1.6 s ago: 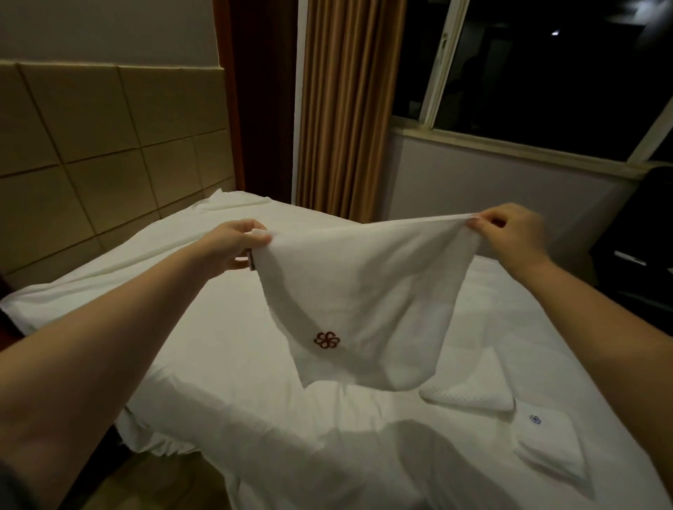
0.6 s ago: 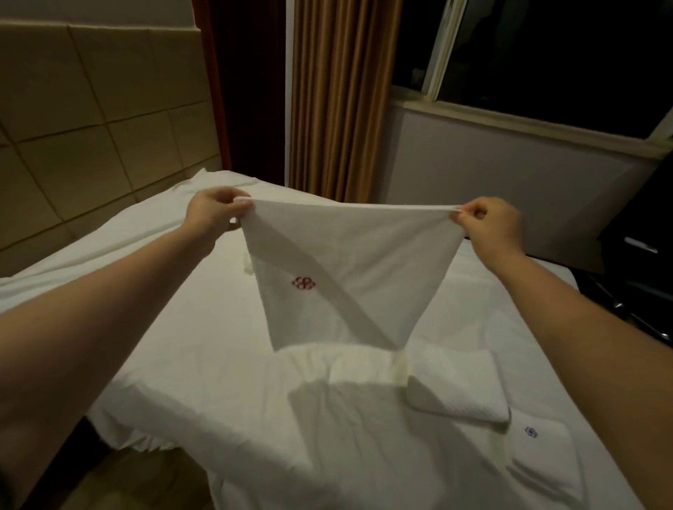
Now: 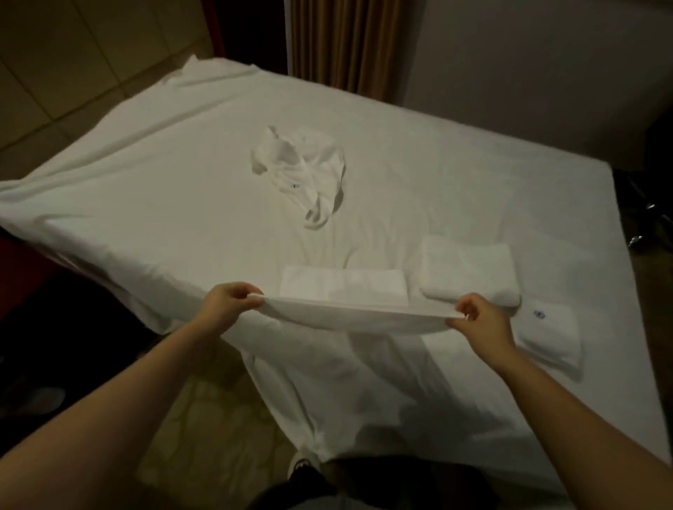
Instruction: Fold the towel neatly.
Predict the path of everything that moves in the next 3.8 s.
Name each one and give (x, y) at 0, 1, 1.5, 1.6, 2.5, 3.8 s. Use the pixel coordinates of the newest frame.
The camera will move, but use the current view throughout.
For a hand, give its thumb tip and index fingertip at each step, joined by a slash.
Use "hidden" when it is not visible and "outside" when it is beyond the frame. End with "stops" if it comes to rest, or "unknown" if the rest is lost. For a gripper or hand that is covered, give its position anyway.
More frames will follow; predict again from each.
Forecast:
white towel with red flower logo: (347, 302) (343, 313) (344, 312) (343, 310) (306, 300) (401, 312)
left hand: (263, 299)/(263, 299) (283, 270)/(278, 277) (353, 317)/(344, 298) (351, 319)/(343, 300) (285, 302)/(280, 307) (388, 319)/(380, 313)
right hand: (446, 322)/(454, 314) (400, 279)/(402, 285) (393, 314)/(395, 314) (385, 307)/(387, 306) (293, 303)/(298, 284) (427, 305)/(428, 294)

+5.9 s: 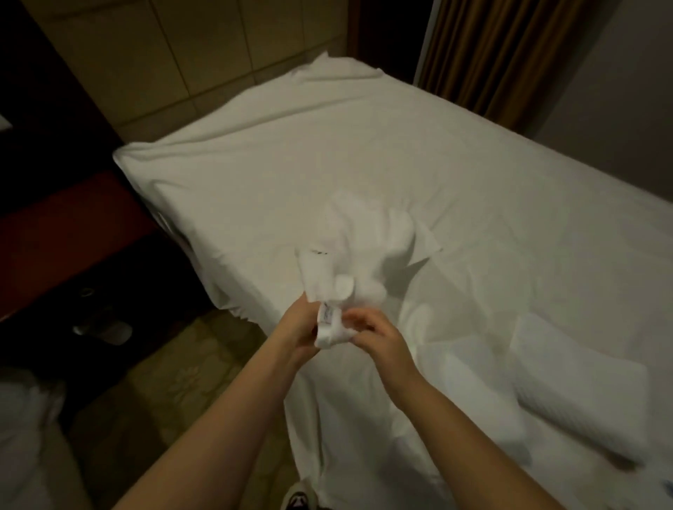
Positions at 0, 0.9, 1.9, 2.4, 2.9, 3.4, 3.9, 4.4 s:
white towel with purple flower logo: (357, 258) (319, 205) (259, 299) (290, 313) (379, 338) (396, 322) (443, 279) (371, 342)
left hand: (334, 311)/(340, 301) (248, 286)/(218, 222) (218, 161)/(240, 178) (250, 195)/(262, 182) (334, 257)/(361, 262) (395, 319)/(382, 330) (397, 307)/(375, 316) (376, 231)/(364, 251)
right hand: (351, 329)/(340, 318) (316, 156)/(326, 132) (272, 209)/(281, 178) (334, 167)/(310, 171) (404, 146)/(341, 146) (557, 42)/(486, 41) outside (528, 220)/(509, 184)

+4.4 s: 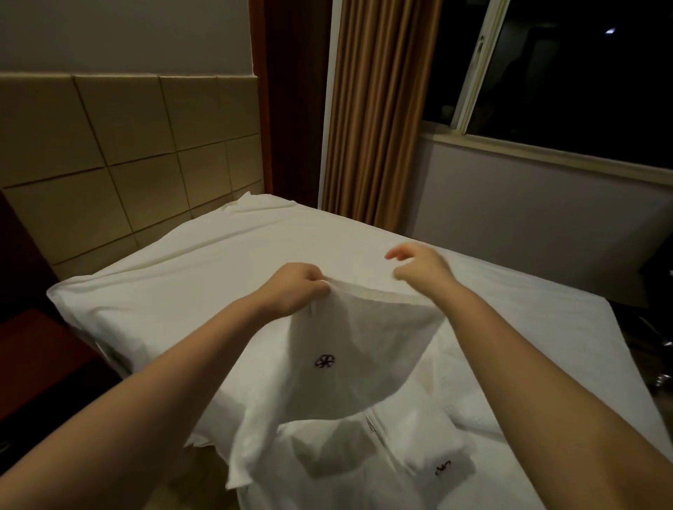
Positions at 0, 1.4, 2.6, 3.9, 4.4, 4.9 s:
white towel with purple flower logo: (336, 358) (338, 340) (314, 355) (316, 318) (311, 244) (306, 367)
left hand: (329, 285)/(325, 297) (281, 273)/(282, 283) (206, 296)/(222, 285) (221, 267)/(231, 256) (224, 230)/(239, 221) (224, 411)/(231, 410)
right hand: (395, 271)/(382, 257) (426, 239)/(401, 246) (406, 285)/(410, 290) (395, 247)/(395, 250) (395, 218)/(392, 227) (377, 398)/(377, 407)

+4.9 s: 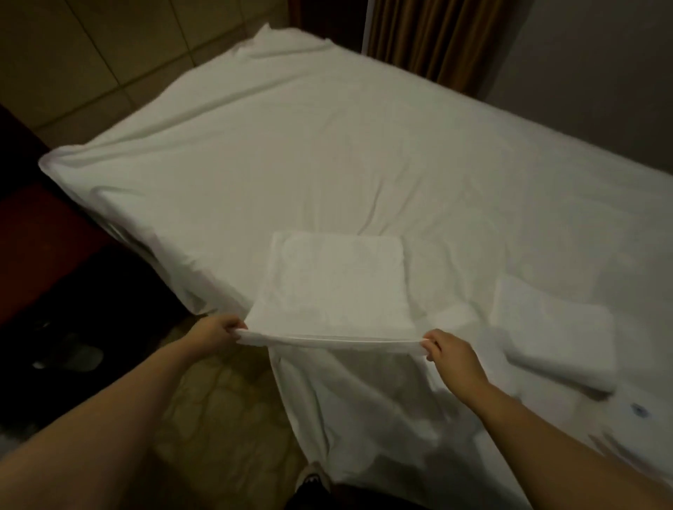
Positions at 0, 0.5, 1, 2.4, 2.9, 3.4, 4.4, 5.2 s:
white towel with purple flower logo: (336, 292) (336, 273) (329, 273) (302, 257) (296, 263) (342, 286) (464, 351) (460, 357)
left hand: (237, 336)/(245, 334) (266, 231)/(269, 232) (271, 253)/(262, 253) (308, 272)/(310, 263) (275, 270)/(267, 276) (331, 288)/(326, 286) (465, 383)/(447, 379) (475, 387)/(455, 338)
right hand: (425, 340)/(423, 350) (414, 230)/(412, 227) (385, 257)/(400, 257) (302, 243)/(305, 232) (312, 262)/(331, 247) (359, 294)/(374, 285) (490, 343)/(499, 321) (476, 360)/(477, 330)

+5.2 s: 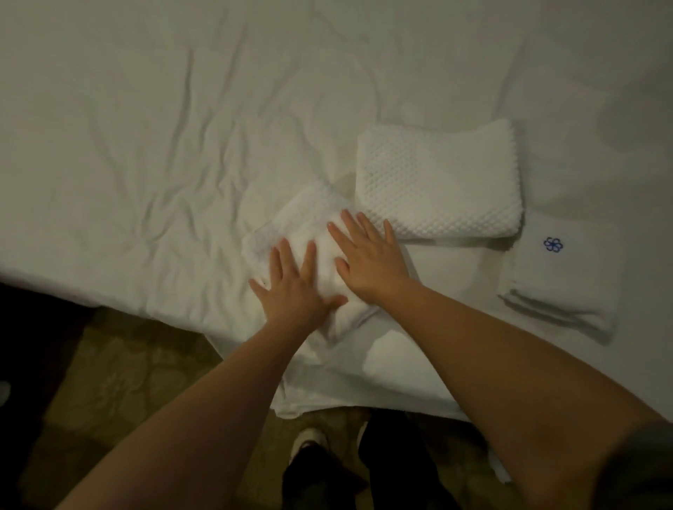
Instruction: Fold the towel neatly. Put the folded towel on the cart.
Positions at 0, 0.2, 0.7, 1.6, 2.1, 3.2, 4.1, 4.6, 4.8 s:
left hand: (345, 289)/(307, 238) (324, 323)/(297, 278) outside outside unknown
right hand: (337, 256)/(332, 217) (358, 304)/(374, 266) unknown

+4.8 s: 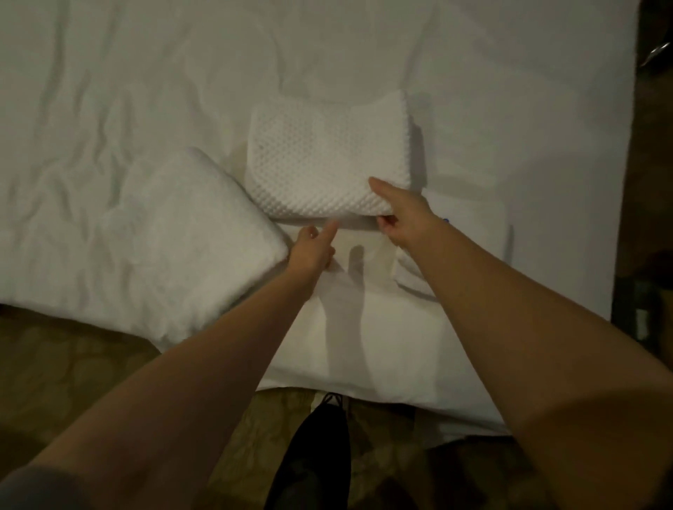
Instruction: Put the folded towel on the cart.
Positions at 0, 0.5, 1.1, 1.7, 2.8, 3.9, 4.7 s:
white waffle-textured towel: (328, 158) outside hidden outside hidden hidden hidden
left hand: (334, 218)/(330, 232) (556, 118)/(522, 100) unknown
right hand: (364, 182)/(374, 187) outside/(609, 222) unknown

